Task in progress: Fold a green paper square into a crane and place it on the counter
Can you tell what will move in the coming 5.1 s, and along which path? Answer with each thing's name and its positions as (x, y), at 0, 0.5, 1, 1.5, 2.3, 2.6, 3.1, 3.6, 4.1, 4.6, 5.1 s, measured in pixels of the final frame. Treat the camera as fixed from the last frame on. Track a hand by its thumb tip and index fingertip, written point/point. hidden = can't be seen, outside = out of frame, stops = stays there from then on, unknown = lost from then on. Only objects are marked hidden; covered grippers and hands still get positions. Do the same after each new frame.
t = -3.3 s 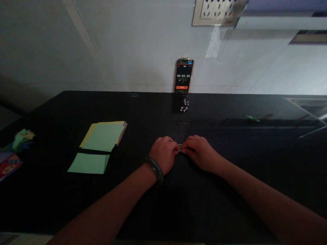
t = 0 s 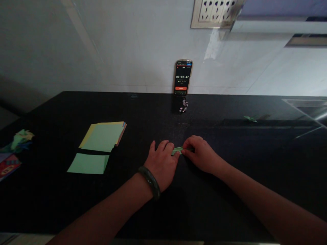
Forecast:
light green partly folded paper crane: (178, 150) (175, 151) (178, 149) (185, 142) (184, 149) (182, 146) (182, 146) (182, 145) (180, 143) stops
left hand: (176, 158)/(180, 155) (175, 159)/(179, 154) (177, 161)/(182, 154) (180, 146)/(173, 138) (185, 148)/(184, 151) (183, 146)/(182, 147) (184, 149)/(184, 149) (185, 150)/(186, 149) (182, 151)/(183, 155) (180, 149)/(184, 152) (179, 150)/(184, 156)
right hand: (184, 151)/(184, 150) (182, 156)/(176, 150) (182, 150)/(180, 149) (186, 143)/(191, 143) (185, 149)/(186, 154) (186, 147)/(186, 149) (187, 148)/(186, 148) (187, 149)/(186, 151) (188, 150)/(188, 155) (185, 150)/(182, 149) (186, 150)/(182, 150)

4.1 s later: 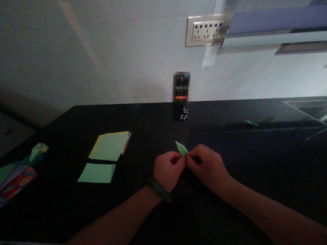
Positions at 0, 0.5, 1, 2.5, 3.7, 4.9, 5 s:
light green partly folded paper crane: (182, 150) (182, 148) (182, 148) (187, 154) (190, 155) (187, 157) (187, 156)
left hand: (185, 157)/(186, 161) (182, 156)/(187, 158) (182, 157)/(186, 162) (181, 155)/(187, 154) (186, 159)/(187, 160) (189, 158)/(184, 158) (188, 157)/(184, 157)
right hand: (190, 156)/(190, 161) (187, 156)/(185, 156) (188, 156)/(184, 157) (192, 157)/(187, 157) (191, 162)/(189, 163) (188, 156)/(191, 152) (188, 156)/(189, 156)

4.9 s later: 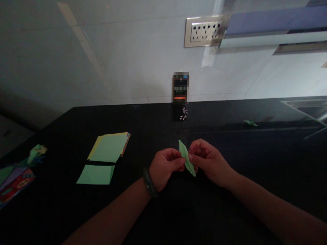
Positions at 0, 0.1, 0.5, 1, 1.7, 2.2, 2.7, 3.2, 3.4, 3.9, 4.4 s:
light green partly folded paper crane: (186, 158) (186, 157) (186, 155) (183, 151) (179, 149) (182, 152) (184, 153) (185, 154) (184, 155) (186, 158) (188, 159)
left hand: (188, 159)/(183, 159) (187, 158)/(183, 158) (187, 158)/(187, 161) (184, 159)/(185, 164) (180, 155)/(183, 159) (186, 157)/(185, 159) (185, 155)/(185, 151) (183, 154)/(184, 156) (183, 154)/(183, 154) (185, 158)/(184, 158) (187, 159)/(187, 160)
right hand: (187, 157)/(190, 153) (187, 157)/(188, 157) (187, 157)/(186, 159) (188, 158)/(187, 161) (186, 159)/(179, 158) (187, 160)/(183, 161) (183, 156)/(186, 157) stops

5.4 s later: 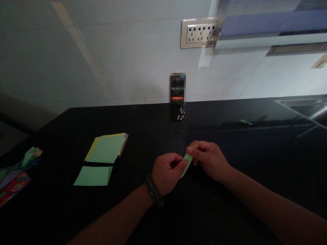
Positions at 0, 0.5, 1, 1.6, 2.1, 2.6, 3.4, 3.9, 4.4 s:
light green partly folded paper crane: (186, 162) (184, 159) (179, 156) (180, 155) (179, 153) stops
left hand: (188, 161)/(187, 167) (187, 160)/(186, 164) (185, 158)/(184, 156) (184, 155)/(186, 157) (184, 154)/(185, 155) (185, 155)/(183, 157) (178, 150)/(177, 154) (178, 149)/(178, 159) (180, 152)/(180, 155)
right hand: (186, 150)/(189, 156) (183, 157)/(186, 158) (183, 156)/(182, 154) (183, 155)/(184, 157) (185, 156)/(182, 158) (182, 155)/(185, 158) (179, 165)/(185, 172) (177, 160)/(180, 166) (179, 158)/(184, 168)

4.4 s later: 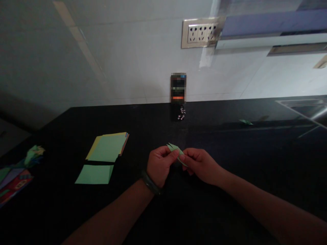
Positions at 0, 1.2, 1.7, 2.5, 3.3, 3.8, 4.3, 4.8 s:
light green partly folded paper crane: (178, 153) (178, 159) (180, 161) (184, 161) (186, 159) (183, 158) (184, 159) (185, 162)
left hand: (181, 150)/(180, 154) (179, 149)/(179, 155) (181, 152)/(181, 159) (183, 154)/(183, 161) (182, 151)/(187, 161) (186, 156)/(186, 157) (183, 156)/(186, 162) (185, 156)/(187, 164)
right hand: (179, 157)/(184, 167) (182, 160)/(183, 158) (186, 163)/(176, 162) (183, 157)/(186, 164) (182, 155)/(186, 156) (182, 157)/(183, 156) (182, 159)/(186, 161) (183, 155)/(186, 159)

